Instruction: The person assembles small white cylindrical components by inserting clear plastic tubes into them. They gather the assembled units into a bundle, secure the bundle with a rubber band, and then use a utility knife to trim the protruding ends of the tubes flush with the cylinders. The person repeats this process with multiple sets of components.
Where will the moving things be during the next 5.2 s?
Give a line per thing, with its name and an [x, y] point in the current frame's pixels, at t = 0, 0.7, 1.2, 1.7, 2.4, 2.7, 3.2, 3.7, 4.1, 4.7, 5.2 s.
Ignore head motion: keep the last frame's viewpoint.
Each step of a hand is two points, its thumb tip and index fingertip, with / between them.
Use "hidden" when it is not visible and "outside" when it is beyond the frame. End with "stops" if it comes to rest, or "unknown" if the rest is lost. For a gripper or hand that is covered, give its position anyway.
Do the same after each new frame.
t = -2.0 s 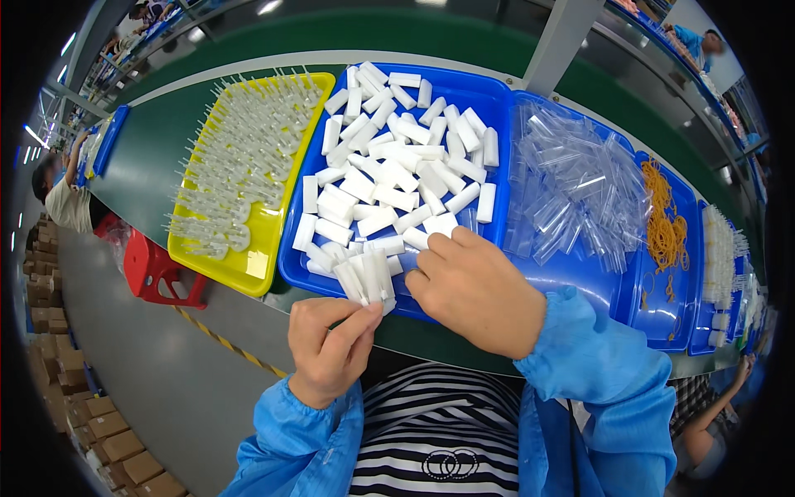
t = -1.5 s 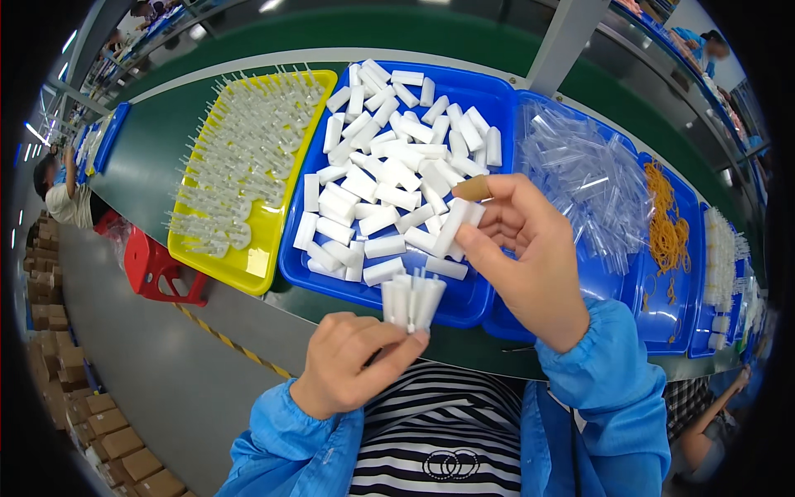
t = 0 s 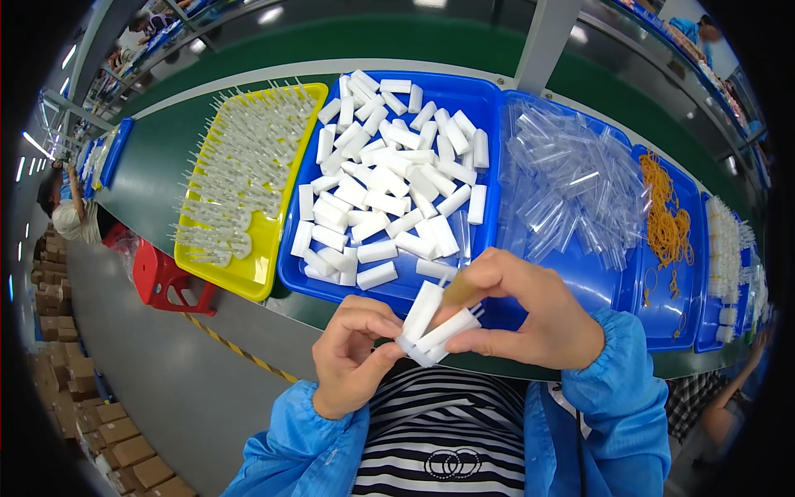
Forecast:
pronged holder with bundle of white pieces: [431, 328] [443, 321] [463, 315] [483, 312] [478, 323] [479, 327] [476, 325] [474, 324] [475, 317] [475, 324] [497, 330]
white wedge-shaped piece: [447, 332] [462, 324] hidden hidden hidden hidden hidden hidden hidden hidden hidden
clear plastic tube: hidden hidden hidden hidden hidden hidden [535, 292] [514, 326] [512, 322] [511, 321] [511, 342]
left hand: [404, 347]/[390, 325] [429, 367]/[442, 354] [441, 331]/[447, 303] [461, 319]/[476, 303] [476, 342]/[482, 308] [478, 341]/[485, 309] [476, 339]/[481, 304] [476, 340]/[480, 308] [470, 326]/[475, 302] [480, 348]/[482, 308] [466, 355]/[462, 325]
right hand: [457, 352]/[451, 304] [466, 330]/[469, 287] [471, 337]/[492, 290] [494, 335]/[509, 316] [566, 280]/[559, 258] [555, 287]/[549, 273] [539, 299]/[552, 263] [505, 337]/[533, 312] [505, 340]/[546, 318] [506, 328]/[520, 303] [508, 353]/[533, 306]

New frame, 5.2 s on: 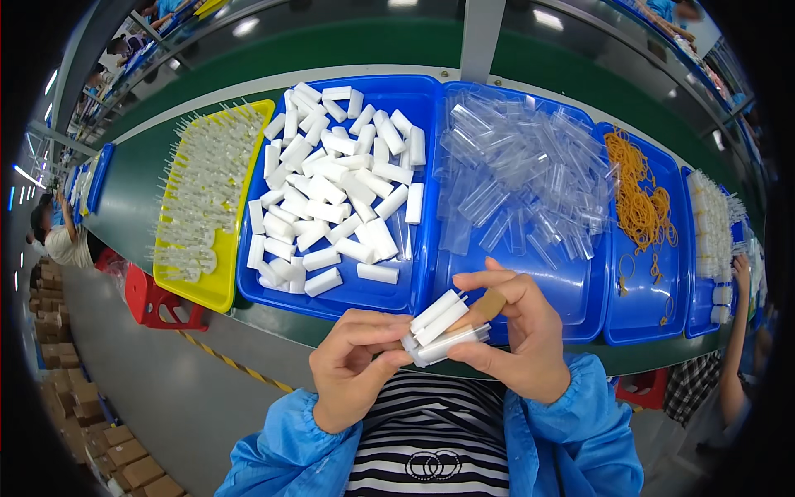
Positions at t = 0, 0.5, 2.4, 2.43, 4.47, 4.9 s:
left hand: [409, 358]/[401, 327] [429, 361]/[432, 322] [429, 344]/[430, 320] [430, 344]/[430, 320] [439, 355]/[445, 324] [431, 344]/[431, 316]
right hand: [451, 355]/[474, 306] [457, 365]/[460, 334] [459, 336]/[487, 309] [459, 339]/[487, 313] [535, 296]/[537, 256] [483, 316]/[504, 267]

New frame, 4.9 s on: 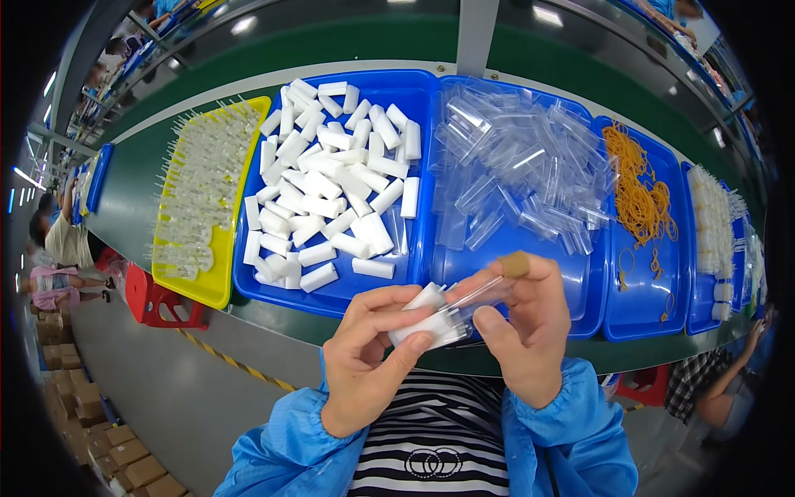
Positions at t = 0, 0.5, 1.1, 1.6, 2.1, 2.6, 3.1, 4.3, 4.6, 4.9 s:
clear plastic tube: [479, 296] [462, 330] [462, 318] [454, 342] hidden hidden hidden hidden hidden hidden
clear plastic tube: [484, 230] [484, 230] [484, 230] [484, 230] [484, 230] [484, 230] [476, 277] [491, 314] [489, 324] [475, 316]
left hand: [427, 340]/[427, 311] [421, 337]/[420, 313] [428, 345]/[429, 305] [426, 367]/[408, 326] [420, 357]/[426, 317] [412, 347]/[416, 316] [420, 340]/[423, 311] [440, 343]/[438, 320] [442, 344]/[440, 318] [439, 343]/[437, 313]
right hand: [480, 312]/[501, 261] [458, 341]/[494, 303] [471, 319]/[481, 290] [462, 346]/[470, 310] [488, 319]/[483, 293] [501, 276]/[486, 248] [487, 284]/[492, 229] [461, 315]/[508, 288] [458, 318]/[504, 294] [446, 316]/[484, 285]

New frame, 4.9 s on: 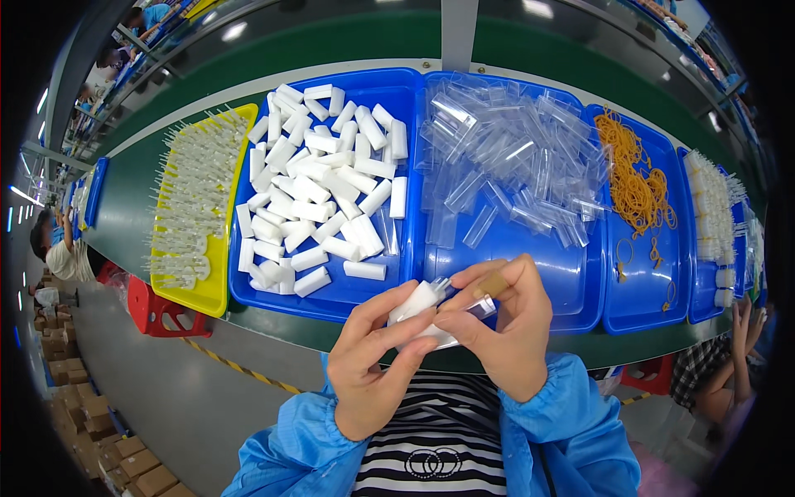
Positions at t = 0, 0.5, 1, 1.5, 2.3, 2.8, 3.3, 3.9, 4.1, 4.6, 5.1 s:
pronged holder with bundle of white pieces: [425, 316] [450, 331] [446, 330] [411, 317] [418, 321] [423, 319] [427, 295] [443, 331] [458, 352] [466, 350] [436, 337]
clear plastic tube: [468, 314] [466, 339] hidden hidden hidden hidden hidden hidden hidden hidden hidden
clear plastic tube: hidden hidden hidden hidden [468, 317] [476, 323] [445, 301] hidden hidden hidden hidden
left hand: [434, 343]/[429, 313] [427, 363]/[408, 344] [435, 370]/[435, 326] [408, 344]/[410, 309] [421, 345]/[424, 313] [429, 342]/[435, 312] [426, 338]/[424, 280] [423, 335]/[441, 302] [439, 354]/[456, 318] [492, 383]/[492, 342] [477, 363]/[463, 328]
right hand: [438, 316]/[476, 283] [472, 333]/[499, 294] [460, 362]/[474, 328] [493, 278]/[483, 254] [453, 329]/[467, 304] [452, 342]/[475, 313] [441, 337]/[461, 258] [437, 365]/[443, 290] [451, 375]/[449, 307] [499, 379]/[516, 296] [619, 272]/[624, 271]

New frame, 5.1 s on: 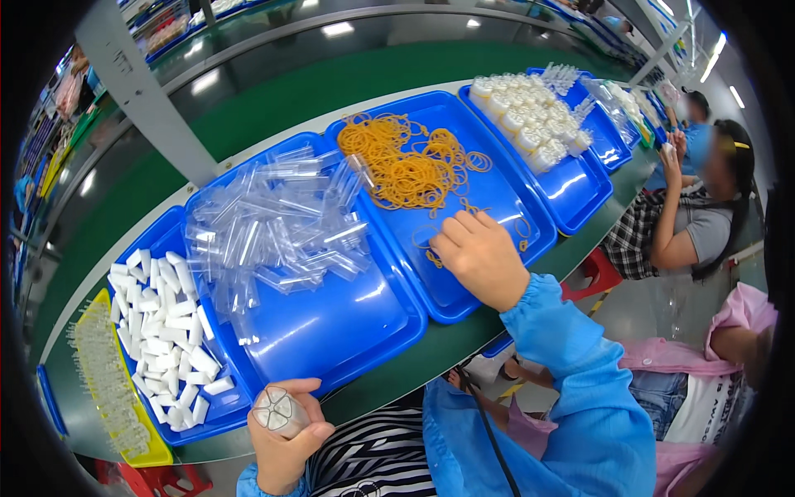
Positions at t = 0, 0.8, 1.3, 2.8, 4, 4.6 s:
pronged holder with bundle of white pieces: [281, 414] [268, 419] [157, 420] [254, 410] [321, 428] [287, 401]
yellow rubber band: [425, 239] [273, 379] hidden [514, 296] stops
yellow rubber band: [522, 229] [522, 229] [522, 229] [293, 389] [330, 305] [309, 402]
left hand: [327, 418]/[304, 395] [323, 422]/[301, 412] [184, 403]/[190, 407] [301, 397]/[276, 394] [346, 414]/[300, 395] [327, 406]/[268, 337]
right hand: [444, 253]/[450, 249] [289, 417]/[252, 362] [331, 370]/[338, 351] [311, 389]/[307, 379] [285, 383]/[266, 305] [300, 429]/[259, 393]

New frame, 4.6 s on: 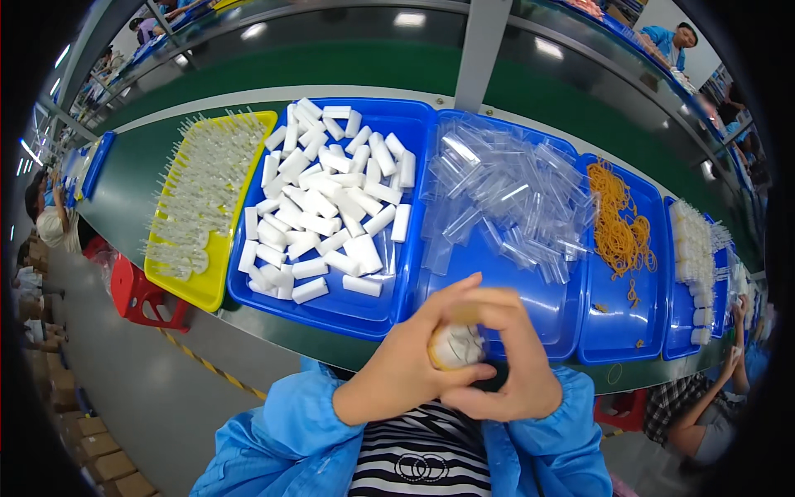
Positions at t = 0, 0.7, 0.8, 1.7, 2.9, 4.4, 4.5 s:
pronged holder with bundle of white pieces: [456, 347] [456, 358] [473, 348] [458, 342] [455, 360] [415, 356] [417, 356]
yellow rubber band: [437, 354] [453, 351] [468, 341] [457, 331] [465, 366] [411, 365] [413, 364]
left hand: [482, 371]/[474, 280] [445, 397]/[438, 319] [458, 391]/[453, 309] [448, 394]/[434, 299] [454, 389]/[461, 331] [437, 377]/[432, 321] [440, 379]/[435, 321]
right hand: [445, 377]/[456, 327] [461, 390]/[474, 313] [476, 389]/[490, 302] [464, 385]/[480, 301] [466, 391]/[485, 344] [522, 305]/[533, 291] [522, 304]/[532, 286]

